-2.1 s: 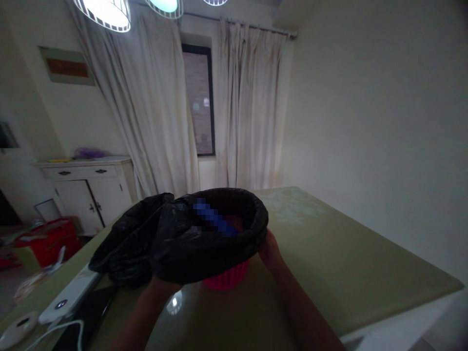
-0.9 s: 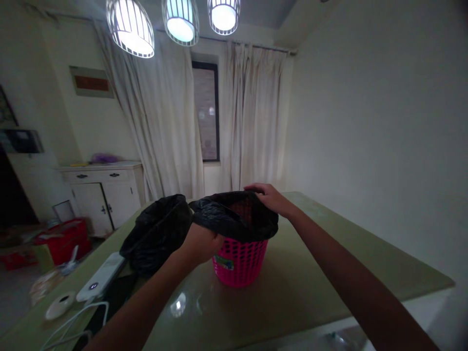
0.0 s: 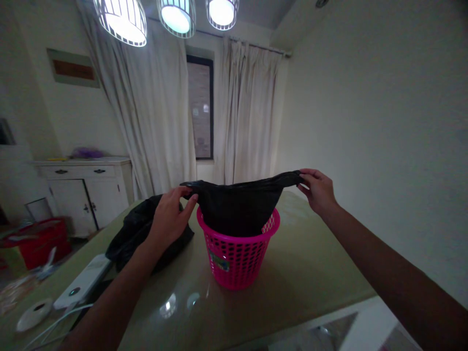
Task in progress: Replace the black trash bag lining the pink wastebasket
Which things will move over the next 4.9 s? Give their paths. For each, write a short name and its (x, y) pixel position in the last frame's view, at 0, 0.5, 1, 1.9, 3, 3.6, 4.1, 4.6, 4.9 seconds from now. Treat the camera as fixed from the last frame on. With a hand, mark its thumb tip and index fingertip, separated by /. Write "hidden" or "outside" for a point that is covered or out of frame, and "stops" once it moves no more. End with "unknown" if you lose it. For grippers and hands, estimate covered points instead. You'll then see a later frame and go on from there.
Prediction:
black trash bag: (238, 206) (227, 200) (238, 206) (223, 197) (225, 208) (228, 210) (228, 209) (217, 207) (214, 213)
left hand: (196, 196)/(192, 195) (184, 174)/(181, 171) (201, 175)/(198, 155) (221, 179)/(216, 189) (226, 177)/(227, 185) (220, 186)/(224, 189) (224, 186)/(224, 191) unknown
right hand: (298, 176)/(300, 171) (296, 181)/(294, 178) (215, 202)/(225, 204) (282, 188)/(273, 171) (217, 182)/(229, 198) (222, 202)/(221, 203) (222, 191)/(227, 201) (242, 198)/(244, 190) (223, 219)/(217, 212)

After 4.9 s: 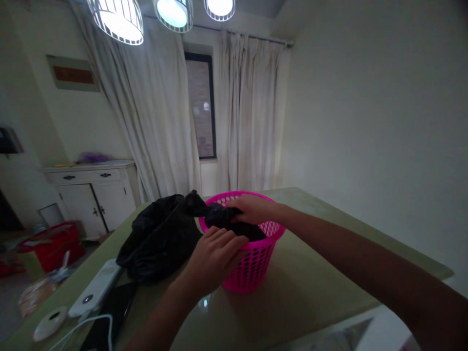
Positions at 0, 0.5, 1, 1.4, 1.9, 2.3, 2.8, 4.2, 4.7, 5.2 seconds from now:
black trash bag: (228, 220) (308, 136) (308, 224) (313, 247) stops
black trash bag: (158, 237) (158, 237) (163, 233) (153, 214) (194, 173) (241, 197) (231, 221) (225, 239) (231, 235) (211, 238)
left hand: (244, 250)/(244, 244) (230, 249)/(235, 236) (163, 243)/(168, 225) (128, 200)/(133, 203) (190, 144)/(198, 155) (206, 214)/(202, 196) (208, 273)/(222, 272) unknown
right hand: (233, 222)/(226, 214) (322, 122)/(325, 121) (305, 204)/(300, 203) (283, 205)/(281, 195) (242, 195)/(250, 166) (279, 205)/(275, 198) (270, 229)/(263, 227) (264, 251)/(255, 239) (263, 248)/(255, 236) (261, 247)/(258, 244)

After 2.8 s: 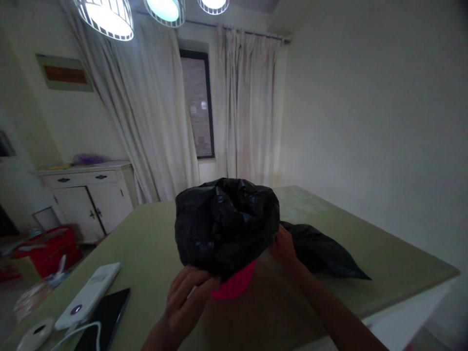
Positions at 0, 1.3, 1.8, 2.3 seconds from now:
black trash bag: (227, 224) (223, 242) (228, 239) (207, 242)
right hand: (269, 230)/(262, 228) (264, 253)/(254, 240) (263, 250)/(254, 238) (260, 249)/(257, 246)

